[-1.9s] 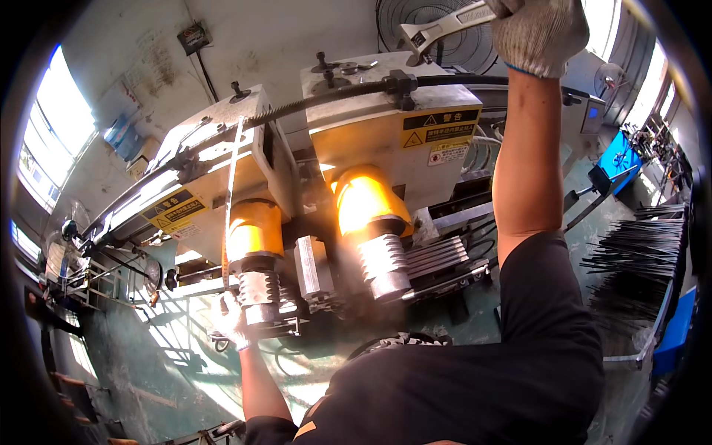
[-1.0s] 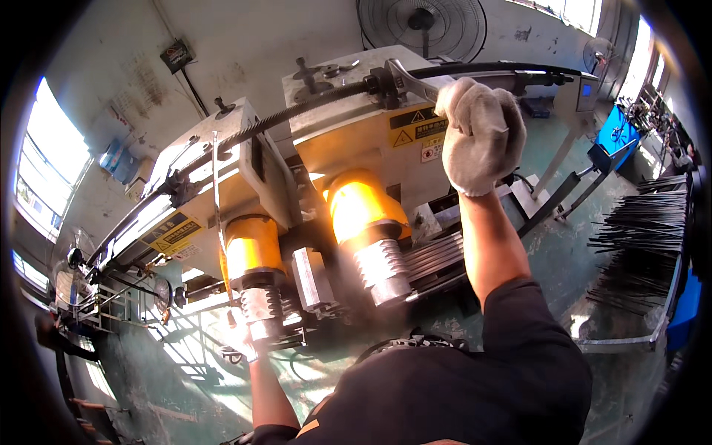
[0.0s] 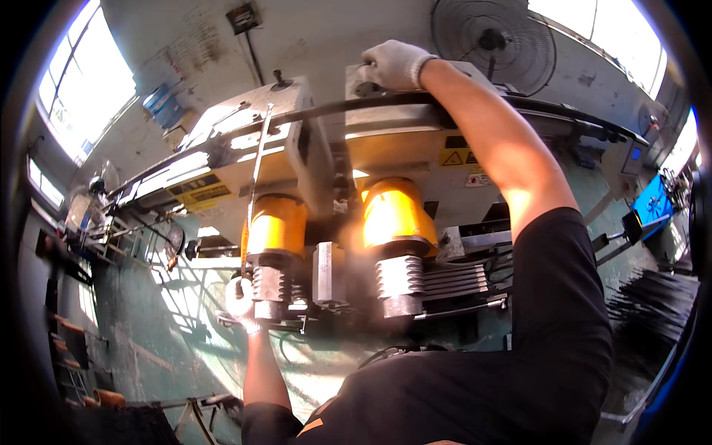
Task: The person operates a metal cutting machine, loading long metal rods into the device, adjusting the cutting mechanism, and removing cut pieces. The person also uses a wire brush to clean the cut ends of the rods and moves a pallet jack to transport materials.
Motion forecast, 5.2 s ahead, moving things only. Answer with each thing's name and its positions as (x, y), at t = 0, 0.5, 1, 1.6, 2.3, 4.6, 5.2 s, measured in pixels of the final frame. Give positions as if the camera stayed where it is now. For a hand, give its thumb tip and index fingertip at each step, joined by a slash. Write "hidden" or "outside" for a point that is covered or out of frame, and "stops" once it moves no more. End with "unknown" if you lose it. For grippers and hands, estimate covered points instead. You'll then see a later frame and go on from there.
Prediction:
silver adjustable wrench: (366, 73) (379, 72) (403, 79) (403, 79) (403, 79) hidden hidden
green tape measure: (240, 290) (235, 293) (225, 296) (412, 84) (474, 65) hidden hidden
left hand: (245, 281)/(245, 280) (240, 281)/(245, 281) (191, 270)/(225, 257) (280, 241)/(267, 218) (295, 265)/(290, 256) (160, 313)/(163, 314) (138, 285)/(141, 287)
right hand: (360, 69)/(372, 67) (371, 58)/(384, 51) (246, 287)/(243, 193) (398, 96)/(408, 53) (460, 77)/(472, 73) unknown

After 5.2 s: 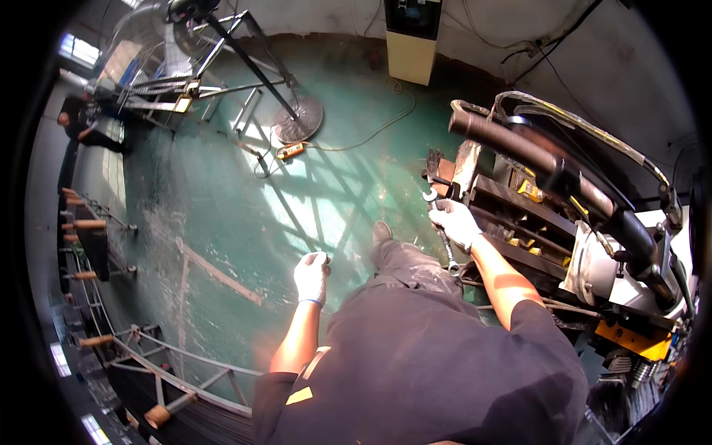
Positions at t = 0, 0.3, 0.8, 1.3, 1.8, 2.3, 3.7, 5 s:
dark combination spanner: (441, 228) (401, 148) (433, 72) (469, 30) (540, 66) (580, 79) (649, 251) (644, 262)
left hand: (323, 251)/(326, 252) (342, 149)/(346, 156) (410, 76)/(407, 85) (459, 25)/(453, 33) (516, 31)/(512, 34) (569, 65)/(566, 69) (633, 150)/(631, 150) (629, 164)/(626, 162)
right hand: (432, 212)/(432, 209) (404, 134)/(407, 135) (449, 64)/(449, 69) (463, 32)/(470, 31) (537, 57)/(534, 63) (580, 73)/(577, 73) (651, 254)/(647, 257) (648, 268)/(643, 270)

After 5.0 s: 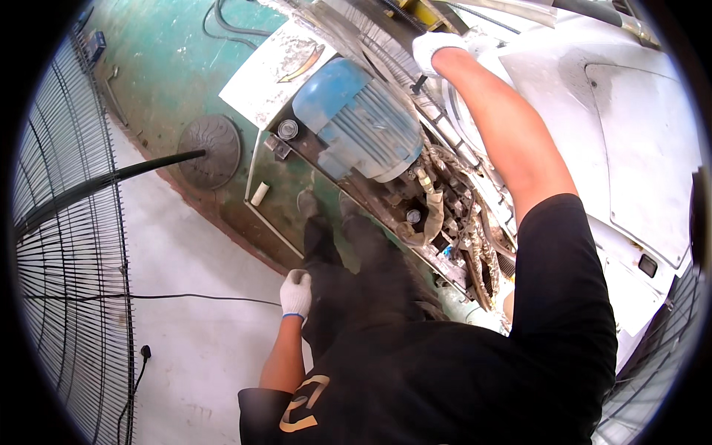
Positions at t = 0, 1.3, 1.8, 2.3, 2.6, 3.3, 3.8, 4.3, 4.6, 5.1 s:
dark combination spanner: (424, 76) (428, 146) (452, 100) (437, 80) (433, 78) (434, 115) (436, 133) (443, 84) (436, 82) (429, 79)
left hand: (305, 275)/(306, 274) (302, 265)/(303, 265) (323, 258)/(321, 258) (318, 272)/(317, 271) (320, 272)/(319, 271) (321, 265)/(320, 265) stops
right hand: (427, 56)/(426, 57) (438, 155)/(442, 155) (469, 102)/(469, 104) (455, 69)/(452, 68) (449, 67)/(443, 64) (444, 134)/(451, 135) (447, 151)/(452, 147) (461, 81)/(463, 82) (452, 71)/(454, 71) (444, 66)/(440, 64)

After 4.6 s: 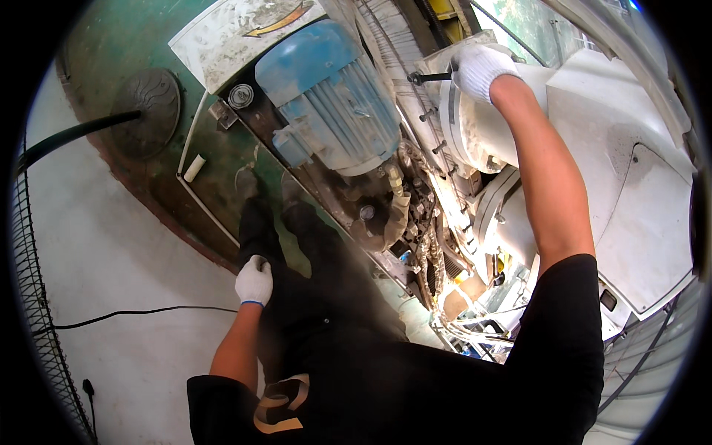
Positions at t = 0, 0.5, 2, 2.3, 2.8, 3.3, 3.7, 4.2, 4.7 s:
dark combination spanner: (442, 77) (433, 72) (446, 94) (443, 83) (432, 72) (418, 112) (417, 127) (442, 90) (440, 73)
right hand: (467, 72)/(465, 72) (458, 63)/(450, 58) (465, 102)/(464, 97) (460, 83)/(462, 80) (459, 63)/(454, 60) (416, 137)/(420, 141) (432, 155)/(434, 150) (466, 93)/(465, 91) (463, 62)/(464, 63)

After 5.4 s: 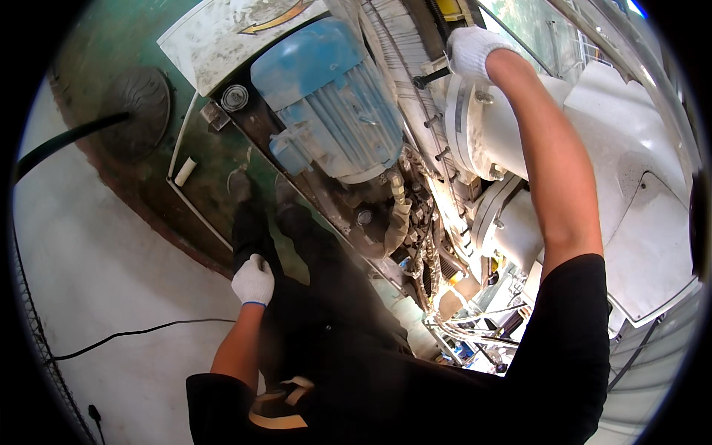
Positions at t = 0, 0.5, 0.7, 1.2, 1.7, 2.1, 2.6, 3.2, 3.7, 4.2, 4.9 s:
dark combination spanner: (441, 73) (435, 111) (424, 115) (414, 106) (417, 136) (477, 204) (470, 189) (466, 183) (460, 182) (448, 188) (436, 194)
right hand: (466, 58)/(461, 55) (451, 133)/(454, 135) (429, 144)/(432, 142) (414, 127)/(419, 130) (421, 157)/(422, 155) (488, 215)/(486, 211) (487, 190)/(485, 190) (484, 180)/(481, 178) (477, 178)/(474, 176) (470, 172)/(467, 170) (432, 206)/(436, 205)

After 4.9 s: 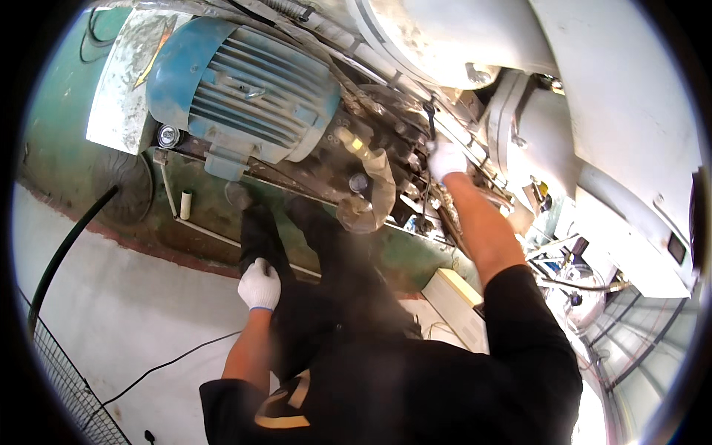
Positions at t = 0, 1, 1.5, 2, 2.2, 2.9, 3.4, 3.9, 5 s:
dark combination spanner: (432, 128) (455, 112) (455, 114) (444, 112) (450, 133) (452, 110) (448, 112) (424, 133) (450, 101)
right hand: (431, 143)/(437, 141) (481, 116)/(478, 115) (478, 121)/(475, 120) (463, 115)/(467, 118) (471, 143)/(473, 143) (469, 111)/(475, 115) (470, 123)/(471, 125) (427, 148)/(432, 147) (476, 98)/(479, 100)

